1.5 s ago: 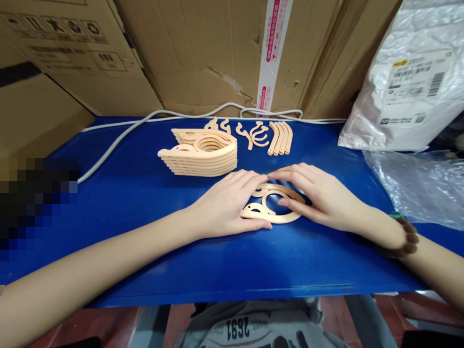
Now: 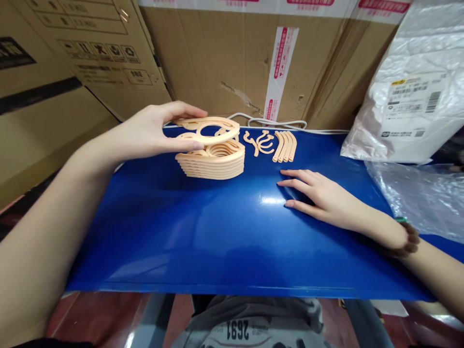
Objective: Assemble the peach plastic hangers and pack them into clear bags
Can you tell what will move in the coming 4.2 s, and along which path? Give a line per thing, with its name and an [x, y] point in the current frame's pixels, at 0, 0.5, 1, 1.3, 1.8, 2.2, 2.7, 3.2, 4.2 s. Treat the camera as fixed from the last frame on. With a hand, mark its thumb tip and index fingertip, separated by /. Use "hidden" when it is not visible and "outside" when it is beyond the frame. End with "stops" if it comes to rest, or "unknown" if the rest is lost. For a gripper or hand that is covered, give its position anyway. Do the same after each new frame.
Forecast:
folded peach plastic hanger: [207, 130] [213, 143] stops
left hand: [206, 145]/[205, 116] [207, 155]/[213, 127] [209, 157]/[214, 130] [211, 158]/[215, 131] [212, 159]/[215, 132] [213, 157]/[215, 132] [215, 157]/[215, 131] [214, 158]/[215, 131] [267, 212]/[272, 184]

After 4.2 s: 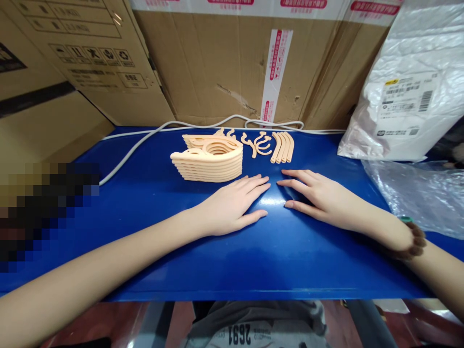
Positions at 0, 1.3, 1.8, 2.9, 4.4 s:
left hand: [267, 213]/[270, 186] [196, 170]/[201, 124] [197, 166]/[202, 124] [193, 172]/[196, 122] [274, 221]/[281, 193]

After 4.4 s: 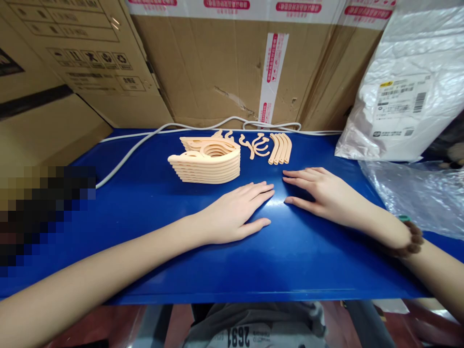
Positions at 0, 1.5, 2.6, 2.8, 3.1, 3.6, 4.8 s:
curved peach hanger arm: [285, 147] [285, 147] [285, 147] [285, 147] [281, 147] [286, 166] [254, 201]
curved peach hanger arm: [290, 147] [290, 147] [290, 147] [290, 147] [289, 146] [295, 164] [295, 207]
pair of small peach clips: [223, 134] [237, 138] [244, 139] stops
left hand: [272, 222]/[279, 195] [270, 222]/[275, 195] [270, 222]/[274, 194] [270, 223]/[275, 195] [270, 223]/[275, 195] [269, 218]/[275, 187] [262, 206]/[271, 199]
right hand: [288, 199]/[280, 180] [238, 146]/[230, 145] [293, 163]/[284, 154] [293, 165]/[284, 151] [296, 166]/[282, 155] [294, 186]/[299, 189] [285, 203]/[292, 203]

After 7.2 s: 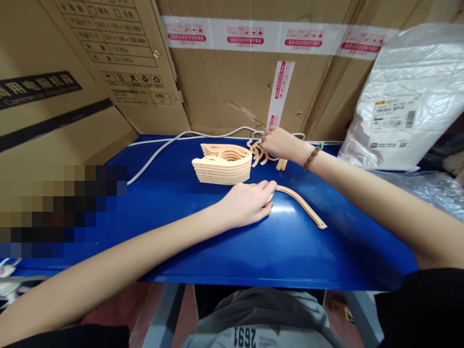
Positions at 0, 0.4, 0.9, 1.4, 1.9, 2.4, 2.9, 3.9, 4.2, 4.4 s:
curved peach hanger arm: [261, 201] [260, 204] [254, 205] [253, 205] [252, 199] [252, 194] [252, 189] stops
large peach hanger hook: [270, 150] [279, 142] [285, 168] [285, 169] [283, 170] [285, 167] [279, 166] [278, 164] stops
left hand: [271, 202]/[268, 196] [270, 203]/[261, 194] [265, 202]/[260, 199] [261, 203]/[257, 203] [264, 198]/[262, 194] [274, 191]/[265, 191] [276, 191]/[266, 186] [273, 188]/[269, 179] [273, 190]/[269, 179] [273, 194]/[270, 179]
right hand: [266, 144]/[266, 148] [283, 145]/[280, 145] [281, 178]/[285, 172] [281, 175]/[283, 168] [282, 177]/[277, 160] [283, 175]/[279, 154] [280, 172]/[277, 157] [281, 170]/[281, 155] [280, 171]/[281, 156] [278, 174]/[280, 158]

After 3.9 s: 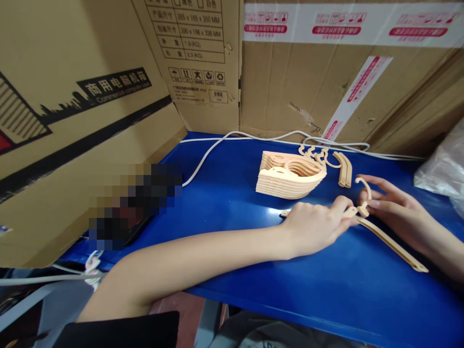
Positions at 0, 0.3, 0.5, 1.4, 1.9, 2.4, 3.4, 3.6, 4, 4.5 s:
curved peach hanger arm: [320, 214] [323, 214] [324, 217] [326, 218] [319, 220] [318, 219] [313, 222] [313, 221] [314, 223] [320, 222]
large peach hanger hook: [368, 194] [365, 194] [363, 196] [366, 195] [373, 196] [376, 216] [398, 216] [395, 198] [378, 201] [377, 201]
left hand: [359, 223]/[344, 206] [360, 225]/[346, 207] [360, 229]/[349, 207] [365, 234]/[356, 215] [341, 235]/[350, 215] [351, 231]/[342, 215] [337, 225]/[332, 218] [338, 225]/[332, 218] [338, 225]/[334, 218] [345, 225]/[337, 222]
right hand: [366, 200]/[357, 178] [362, 200]/[356, 178] [360, 203]/[354, 180] [359, 204]/[357, 204] [362, 205]/[361, 206] [350, 227]/[363, 219] [372, 221]/[377, 215] [374, 206]/[368, 202] [375, 207]/[360, 201] [373, 209]/[363, 188]

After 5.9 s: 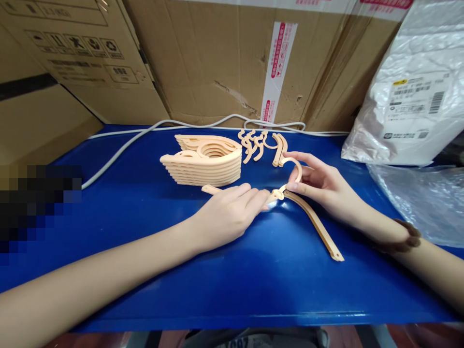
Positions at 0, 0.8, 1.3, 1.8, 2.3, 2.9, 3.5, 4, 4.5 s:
curved peach hanger arm: [241, 198] [240, 198] [241, 200] [238, 201] [238, 224] [238, 233] [235, 228] stops
curved peach hanger arm: [316, 220] [316, 220] [316, 220] [316, 220] [316, 220] [322, 224] [313, 209] [309, 210] [306, 215]
large peach hanger hook: [297, 173] [298, 177] [298, 181] [297, 178] [291, 183] [281, 186] [275, 179] stops
left hand: [269, 206]/[264, 202] [271, 211]/[267, 198] [272, 213]/[268, 199] [264, 209]/[269, 196] [270, 229]/[276, 213] [277, 219]/[272, 217] [274, 209]/[270, 205] [269, 205]/[268, 201] [270, 205]/[270, 202]
right hand: [288, 185]/[281, 156] [295, 182]/[280, 161] [293, 182]/[279, 163] [290, 185]/[279, 163] [288, 193]/[279, 166] [295, 203]/[302, 206] [293, 196]/[299, 206] [289, 202]/[283, 202] [281, 217]/[285, 216]

